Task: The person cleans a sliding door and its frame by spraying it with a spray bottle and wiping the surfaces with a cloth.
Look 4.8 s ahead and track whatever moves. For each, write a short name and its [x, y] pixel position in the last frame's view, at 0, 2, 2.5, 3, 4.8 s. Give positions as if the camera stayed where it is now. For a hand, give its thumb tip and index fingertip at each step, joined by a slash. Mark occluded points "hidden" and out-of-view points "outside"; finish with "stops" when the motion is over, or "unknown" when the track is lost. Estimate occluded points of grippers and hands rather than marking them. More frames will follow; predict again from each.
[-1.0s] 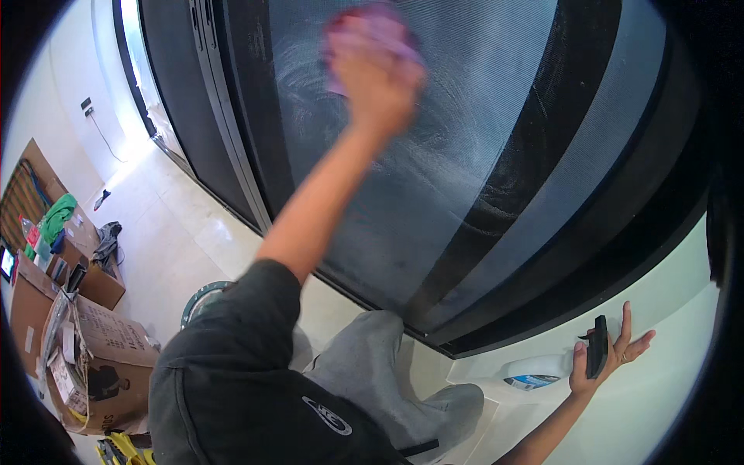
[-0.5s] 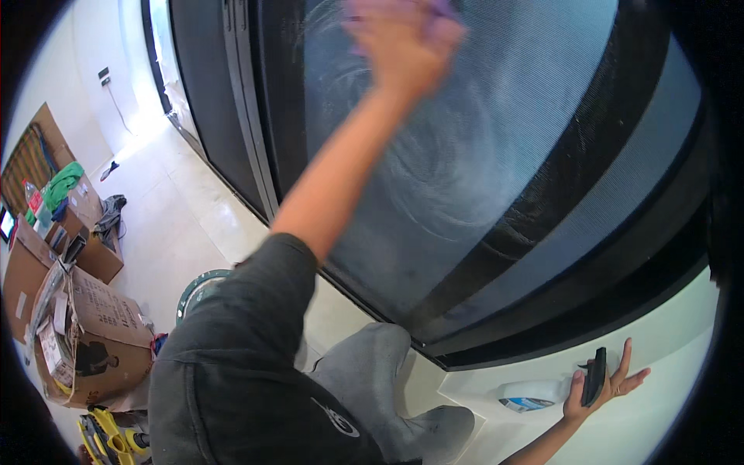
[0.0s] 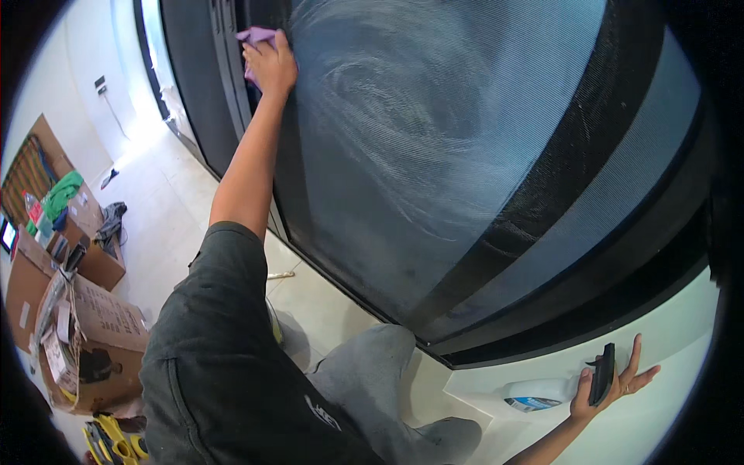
white spray bottle with black trigger: [558, 392] [434, 386] [416, 390] [413, 395] [400, 368]
right hand: [596, 362]/[608, 363] [442, 379]/[451, 378] [420, 372]/[429, 376] [419, 373]/[426, 379] [403, 347]/[411, 348]

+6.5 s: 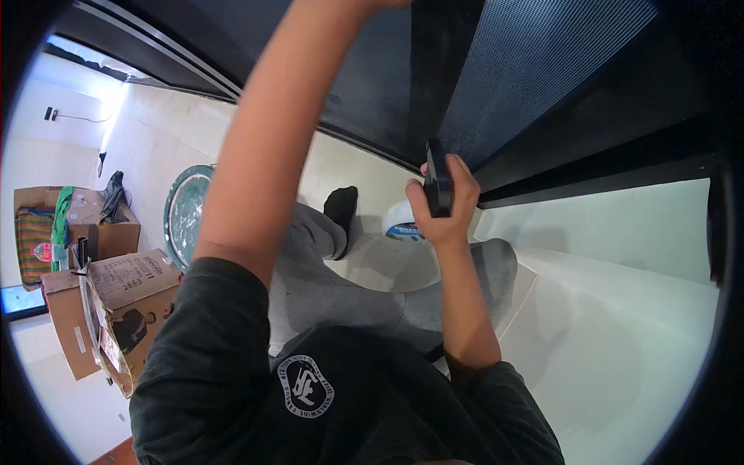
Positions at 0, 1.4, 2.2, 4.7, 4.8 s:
white spray bottle with black trigger: [414, 212] [580, 291] [570, 289] [388, 225] [390, 225]
right hand: [414, 182]/[437, 161] [591, 301]/[604, 279] [586, 295]/[599, 270] [379, 195]/[394, 190] [381, 195]/[395, 191]

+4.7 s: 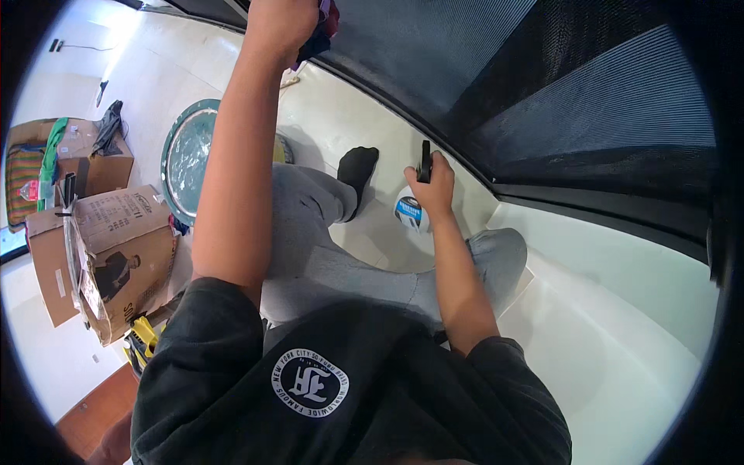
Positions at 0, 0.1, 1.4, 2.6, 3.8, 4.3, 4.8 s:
white spray bottle with black trigger: [414, 200] [414, 199] [319, 224] [356, 97] [292, 99] [258, 70] [241, 69]
purple, red and blue cloth: [319, 31] [317, 32] [480, 136] hidden hidden [402, 53] hidden
left hand: outside outside [345, 220]/[357, 162] [375, 85]/[363, 81] [304, 99]/[321, 76] [267, 66]/[265, 47] [254, 63]/[249, 47]
right hand: [411, 166]/[427, 165] [411, 166]/[426, 165] [490, 159]/[505, 122] unknown

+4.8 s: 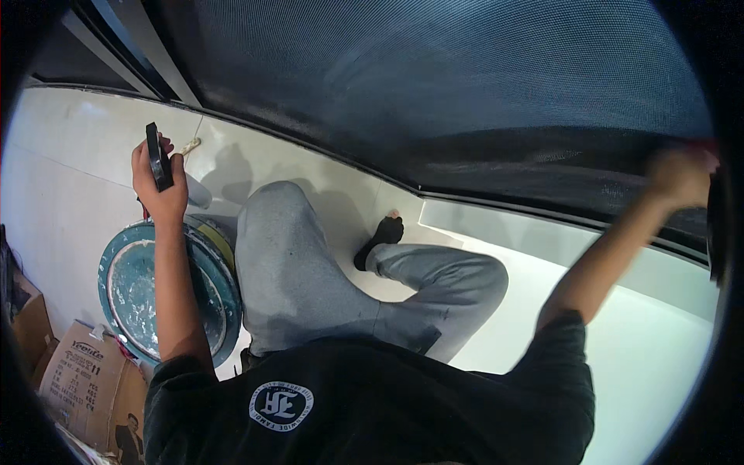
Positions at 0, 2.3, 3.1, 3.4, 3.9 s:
white spray bottle with black trigger: [158, 172] [176, 181] [191, 180] [187, 177] [147, 185]
purple, red and blue cloth: hidden [360, 45] [315, 126] [405, 168] [242, 104]
left hand: [171, 159]/[159, 137] [227, 172]/[229, 161] [244, 189]/[239, 178] [243, 179]/[244, 172] [184, 142]/[181, 139]

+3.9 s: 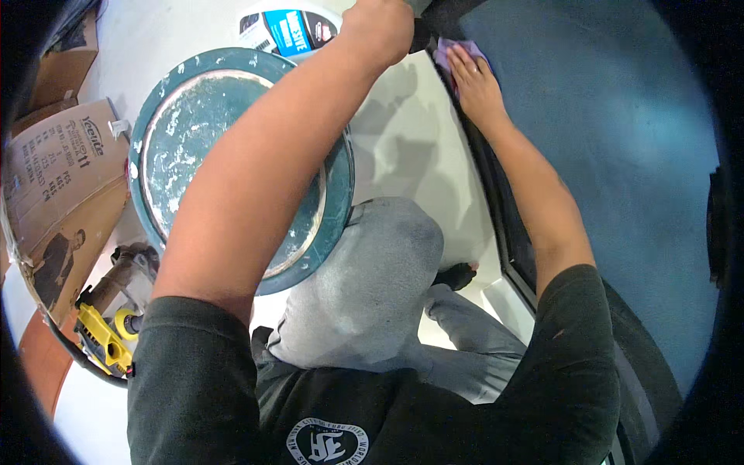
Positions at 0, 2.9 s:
left hand: [388, 30]/[386, 25] [378, 13]/outside

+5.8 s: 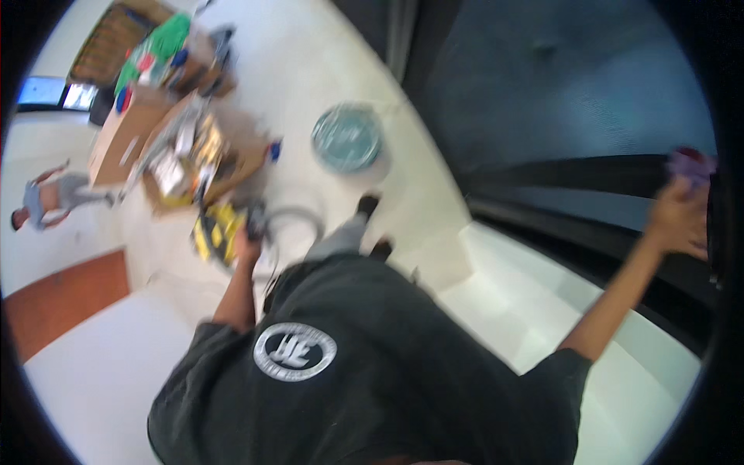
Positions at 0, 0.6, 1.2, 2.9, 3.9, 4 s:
white spray bottle with black trigger: [253, 226] [260, 251] [228, 222] [286, 262] [206, 290] [200, 290]
purple, red and blue cloth: [691, 169] hidden hidden [133, 108] [143, 63] [150, 58]
left hand: [257, 232]/[245, 220] [266, 251]/[250, 243] [233, 216]/[218, 213] [279, 254]/[280, 262] [205, 279]/[202, 283] [199, 281]/[195, 285]

